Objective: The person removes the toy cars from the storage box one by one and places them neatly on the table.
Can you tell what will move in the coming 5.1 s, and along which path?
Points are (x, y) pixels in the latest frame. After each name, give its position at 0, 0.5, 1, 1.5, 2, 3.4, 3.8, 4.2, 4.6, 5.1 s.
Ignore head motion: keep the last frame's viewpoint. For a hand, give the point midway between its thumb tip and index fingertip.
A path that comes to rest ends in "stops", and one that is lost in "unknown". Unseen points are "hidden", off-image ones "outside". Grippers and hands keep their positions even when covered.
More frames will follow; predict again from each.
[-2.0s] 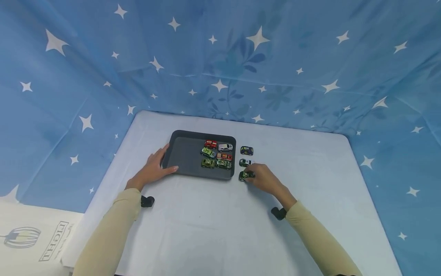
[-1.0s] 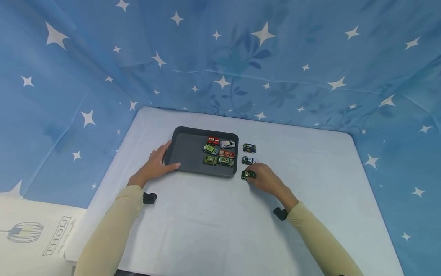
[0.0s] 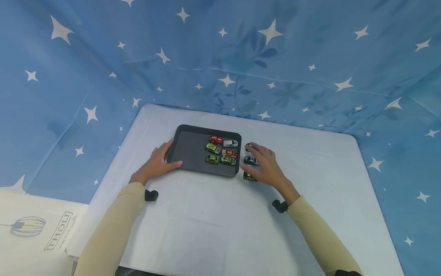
red toy car: (216, 140) (216, 140) (216, 140) (214, 140) (214, 139) (213, 139) (212, 137) (215, 132) (227, 129) (242, 130)
right hand: (247, 156) (235, 145) (223, 137) (215, 136) (214, 137) (216, 138) (215, 137) (218, 133) (229, 131) (245, 132)

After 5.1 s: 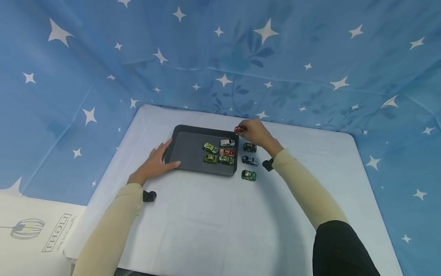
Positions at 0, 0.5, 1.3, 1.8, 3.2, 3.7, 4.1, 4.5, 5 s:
red toy car: (240, 130) (252, 133) (265, 142) (266, 147) hidden hidden hidden (266, 149) (266, 149)
right hand: (242, 132) (255, 135) (268, 143) (270, 148) (267, 140) (249, 129) (234, 128) (223, 132) (209, 137)

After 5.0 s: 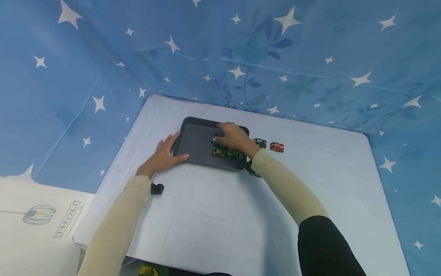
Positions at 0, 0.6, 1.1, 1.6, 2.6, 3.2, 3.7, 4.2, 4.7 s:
lime green and blue toy car: (217, 142) (216, 140) (215, 140) (216, 139) (234, 132) (252, 134) (260, 139) (273, 144) (281, 148)
right hand: (219, 132) (222, 142) (223, 143) (221, 142) (234, 134) (251, 136) (261, 141) (274, 146) (283, 151)

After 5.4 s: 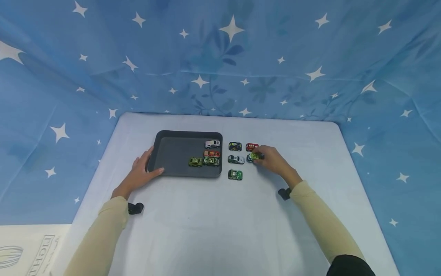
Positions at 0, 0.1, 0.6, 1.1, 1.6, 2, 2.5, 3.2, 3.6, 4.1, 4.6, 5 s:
right hand: (257, 158) (256, 159) (257, 159) (257, 160) (257, 160) (256, 159) (252, 152) (235, 146) (223, 144) (206, 146) (194, 152) (196, 159)

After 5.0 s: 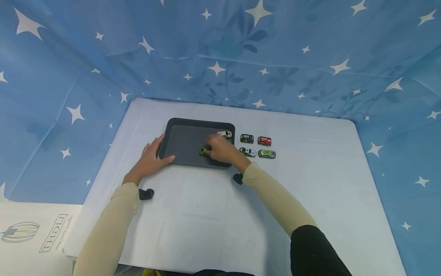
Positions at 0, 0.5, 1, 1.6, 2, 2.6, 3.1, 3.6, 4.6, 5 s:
olive green toy car: (205, 152) (201, 151) (198, 150) (198, 150) (198, 148) (200, 142) (203, 140) (213, 140) (243, 142) (251, 146)
right hand: (208, 150) (205, 151) (201, 152) (201, 152) (201, 149) (203, 143) (205, 142) (215, 141) (247, 144) (256, 148)

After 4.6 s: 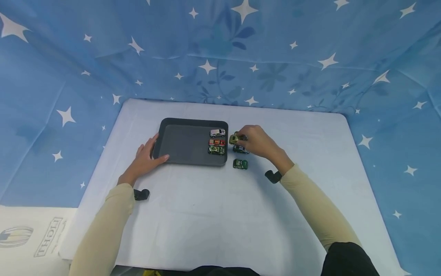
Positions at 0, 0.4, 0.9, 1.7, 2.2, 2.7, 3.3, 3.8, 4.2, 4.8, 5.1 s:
olive green toy car: (236, 139) (243, 143) (251, 152) (261, 163) (261, 166) (260, 166) (260, 167) (260, 167) (260, 167) (260, 167) hidden
right hand: (240, 141) (248, 145) (256, 153) (266, 164) (265, 167) (265, 166) (260, 152) (252, 148) (244, 143) (230, 132) (222, 129)

